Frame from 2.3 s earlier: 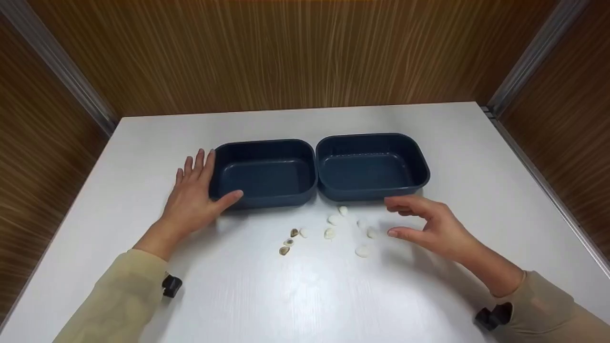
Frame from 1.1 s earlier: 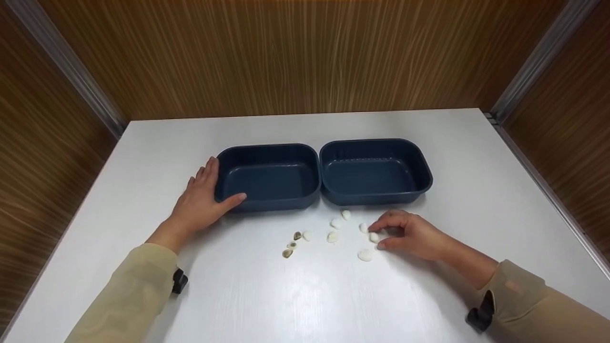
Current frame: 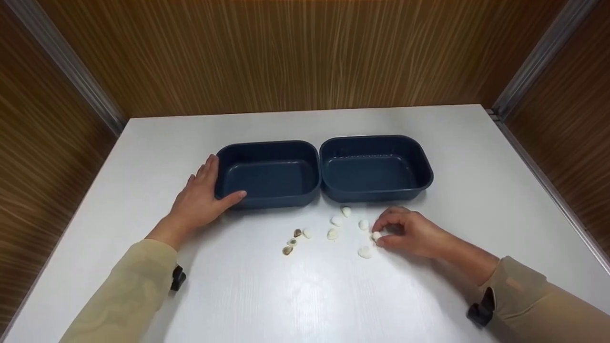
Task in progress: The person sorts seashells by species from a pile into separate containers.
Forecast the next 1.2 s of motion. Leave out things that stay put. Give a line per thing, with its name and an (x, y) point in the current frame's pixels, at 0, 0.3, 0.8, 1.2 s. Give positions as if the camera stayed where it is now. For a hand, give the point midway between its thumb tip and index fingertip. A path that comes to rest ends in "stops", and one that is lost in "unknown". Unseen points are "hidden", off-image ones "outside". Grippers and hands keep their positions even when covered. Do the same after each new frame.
small white seashell: (376, 235) (377, 235) (362, 218) (314, 180)
right hand: (381, 235) (381, 234) (367, 218) (320, 181)

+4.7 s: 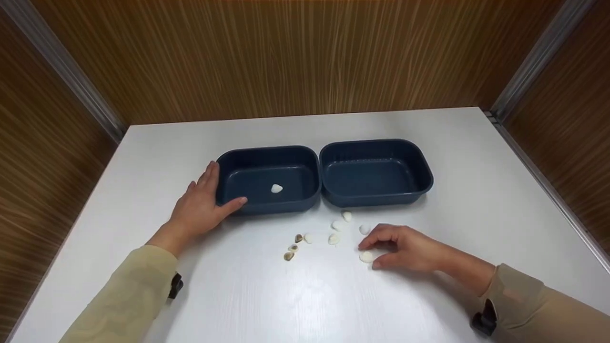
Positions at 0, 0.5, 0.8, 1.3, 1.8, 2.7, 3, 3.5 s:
small white seashell: (366, 256) (366, 257) (366, 256) (367, 257) (368, 258) (367, 255) (357, 231) (314, 182)
right hand: (372, 254) (371, 255) (371, 256) (372, 257) (372, 257) (371, 253) (363, 230) (321, 183)

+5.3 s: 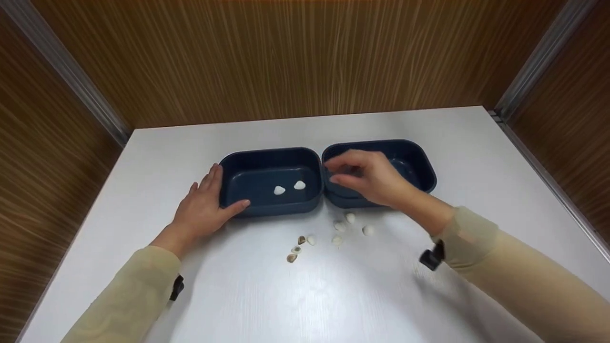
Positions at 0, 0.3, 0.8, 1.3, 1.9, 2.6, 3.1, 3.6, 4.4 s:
right hand: (334, 173) (365, 195) (384, 226) (379, 229) (374, 231) (374, 235) stops

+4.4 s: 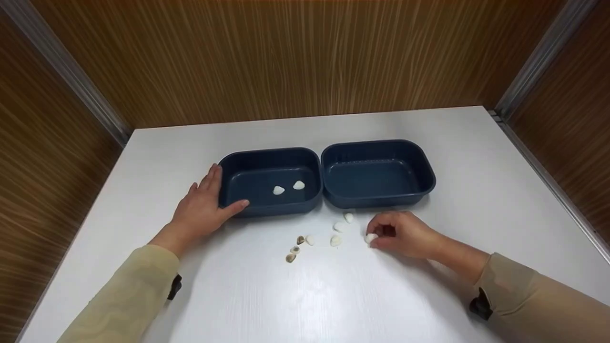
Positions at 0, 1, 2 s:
small white seashell: (372, 237) (367, 238) (284, 179)
right hand: (374, 238) (372, 239) (290, 181)

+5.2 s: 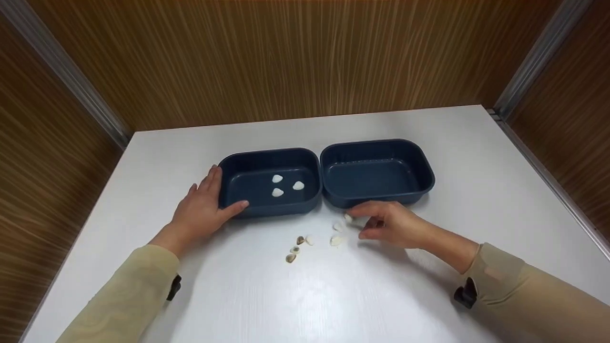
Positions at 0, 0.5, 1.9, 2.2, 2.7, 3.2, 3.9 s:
small white seashell: (348, 218) (349, 218) (352, 232) (353, 234) (355, 236) (354, 238) (332, 209)
right hand: (359, 224) (356, 225) (356, 232) (357, 233) (359, 235) (360, 237) (338, 210)

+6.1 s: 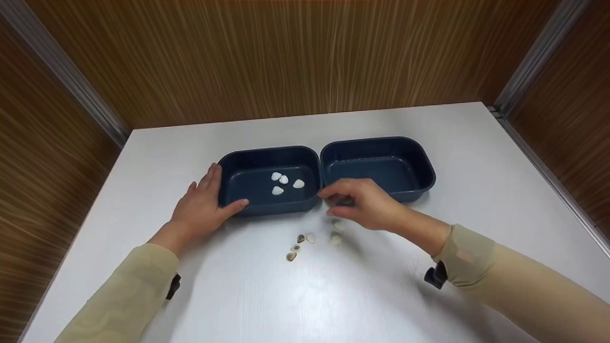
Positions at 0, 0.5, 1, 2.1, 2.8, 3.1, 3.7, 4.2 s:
small white seashell: (337, 225) (337, 225) (337, 225) (351, 234) (356, 234) stops

